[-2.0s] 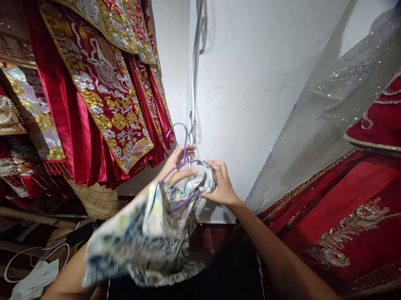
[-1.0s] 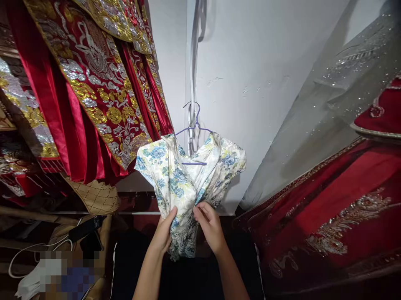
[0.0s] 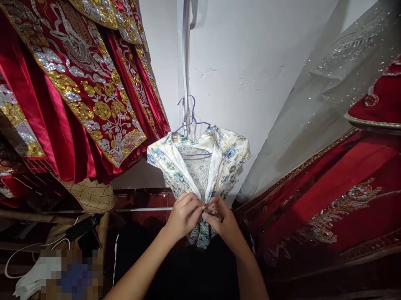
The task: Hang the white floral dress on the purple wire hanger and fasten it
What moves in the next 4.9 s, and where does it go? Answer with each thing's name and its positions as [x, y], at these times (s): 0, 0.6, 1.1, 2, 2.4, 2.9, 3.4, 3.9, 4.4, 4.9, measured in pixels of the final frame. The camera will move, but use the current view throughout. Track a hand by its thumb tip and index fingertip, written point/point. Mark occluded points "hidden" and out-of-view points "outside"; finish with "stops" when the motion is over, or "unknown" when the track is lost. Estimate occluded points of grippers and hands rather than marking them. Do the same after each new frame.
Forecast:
white floral dress: [197, 179] [189, 179] [193, 185] [191, 173] [204, 184] [195, 181] [172, 195] [164, 223] [186, 217] [191, 208]
purple wire hanger: [193, 133] [193, 133] [193, 133] [193, 133] [198, 139] [173, 132] stops
left hand: [203, 208]/[207, 208] [197, 185]/[202, 184] [183, 136]/[187, 135] [189, 180]/[191, 176] [177, 142]/[173, 131] [151, 139]/[153, 145] [147, 151]/[147, 154] [179, 191]/[181, 188] [181, 203]/[188, 197] [178, 206]/[176, 209]
right hand: [204, 213]/[208, 207] [200, 210]/[210, 220] [205, 184]/[202, 172] [216, 126]/[215, 129] [266, 159]/[265, 167] [242, 169]/[241, 166] [202, 182]/[205, 189] [181, 171]/[173, 188] [186, 202]/[193, 199] [205, 167]/[195, 160]

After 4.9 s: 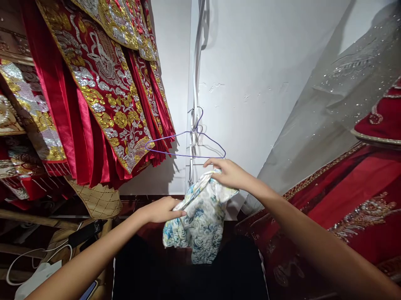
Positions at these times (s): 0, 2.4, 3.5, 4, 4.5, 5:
white floral dress: [202, 217] [204, 191] hidden hidden [190, 193] [191, 194]
purple wire hanger: [189, 144] [202, 133] hidden hidden [194, 142] [194, 142]
left hand: [189, 215]/[186, 218] [160, 147]/[162, 150] unknown
right hand: [215, 175]/[204, 169] [261, 143]/[251, 146] [240, 226]/[234, 208] [237, 231]/[229, 229] [209, 210]/[204, 217] [206, 197]/[205, 208]

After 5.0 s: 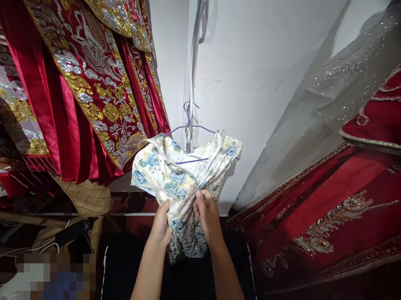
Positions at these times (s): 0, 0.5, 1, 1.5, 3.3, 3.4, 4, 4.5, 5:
white floral dress: [184, 192] [184, 193] [181, 193] [191, 188] [183, 189] [185, 188] [193, 227] [184, 205] [182, 197]
left hand: [174, 199]/[178, 193] [175, 201]/[181, 195] [171, 204]/[158, 191] [193, 205]/[189, 211] [146, 183]/[146, 187] [149, 189]/[150, 191] [200, 200]/[204, 195] [166, 201]/[160, 205] [152, 162]/[153, 162]
right hand: [199, 194]/[198, 205] [199, 195]/[198, 199] [195, 204]/[198, 216] [193, 162]/[191, 170] [189, 192]/[186, 203] [197, 199]/[194, 210] [204, 188]/[186, 192] [197, 157]/[193, 143] [207, 170]/[198, 163]

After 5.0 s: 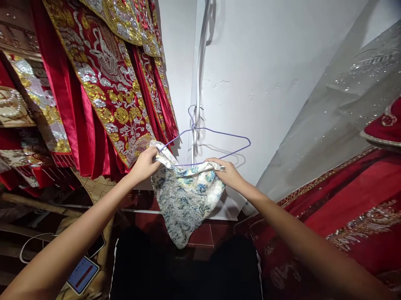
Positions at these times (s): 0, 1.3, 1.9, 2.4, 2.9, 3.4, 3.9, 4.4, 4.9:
white floral dress: [186, 196] [196, 187] [204, 175] [187, 220] [177, 187] [189, 179] [187, 189] [192, 190] [192, 189]
purple wire hanger: [202, 146] [202, 146] [179, 124] [170, 162] [200, 140] [206, 132] [200, 141] stops
left hand: [159, 160]/[159, 160] [165, 139]/[164, 142] [156, 138]/[155, 143] [180, 152]/[183, 162] [156, 156]/[171, 160] [171, 188]/[171, 185] [180, 207]/[174, 197] [188, 216]/[186, 204] [185, 214]/[176, 201]
right hand: [213, 170]/[203, 163] [220, 161]/[217, 156] [251, 102]/[247, 85] [190, 188]/[188, 159] [219, 165]/[227, 142] [224, 154]/[228, 130] [211, 189]/[209, 185] [203, 205]/[201, 212] [204, 211]/[208, 225]

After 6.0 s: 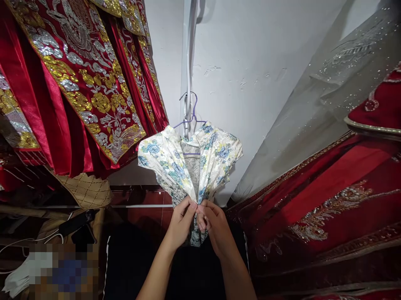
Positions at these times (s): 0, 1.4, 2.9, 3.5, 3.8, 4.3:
white floral dress: [191, 177] [185, 178] [184, 211] [180, 196] [178, 203] [175, 181]
left hand: [196, 203]/[198, 215] [187, 189]/[184, 192] [189, 173]/[191, 177] [156, 194]/[153, 201] [154, 203]/[148, 206] [151, 152]/[148, 154]
right hand: [198, 205]/[203, 218] [199, 137]/[194, 142] [195, 168]/[177, 177] [195, 149]/[194, 135] [195, 164]/[187, 157] [216, 167]/[207, 163]

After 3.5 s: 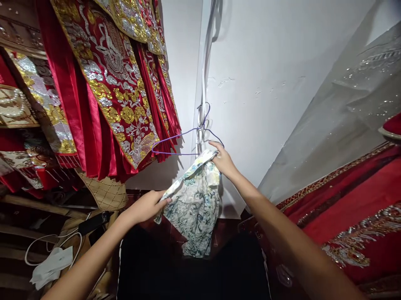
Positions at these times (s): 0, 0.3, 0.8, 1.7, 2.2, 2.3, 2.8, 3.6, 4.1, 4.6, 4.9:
white floral dress: [195, 203] [192, 210] [190, 188] [222, 181] [227, 178] [234, 180] [218, 219] [198, 198] [200, 185] [195, 185] [192, 180]
purple wire hanger: [191, 142] [191, 142] [191, 142] [212, 129] [218, 124] [217, 122] [193, 147] [180, 142] [201, 133] [200, 139] [200, 139]
left hand: [172, 199]/[168, 206] [169, 208]/[162, 211] [168, 158]/[166, 160] [174, 138]/[173, 134] [180, 147]/[181, 133] [180, 140]/[181, 130] [197, 156]/[201, 147] [165, 142]/[171, 129] [187, 165]/[179, 160] [179, 180]/[183, 178] [184, 190]/[189, 188]
right hand: [210, 156]/[208, 143] [209, 171]/[200, 163] [231, 175]/[222, 170] [263, 143]/[256, 149] [265, 120]/[250, 137] [255, 124]/[248, 135] [210, 187]/[204, 182] [242, 142]/[237, 152] [251, 141]/[246, 149] [226, 180]/[227, 179] [197, 198]/[193, 208]

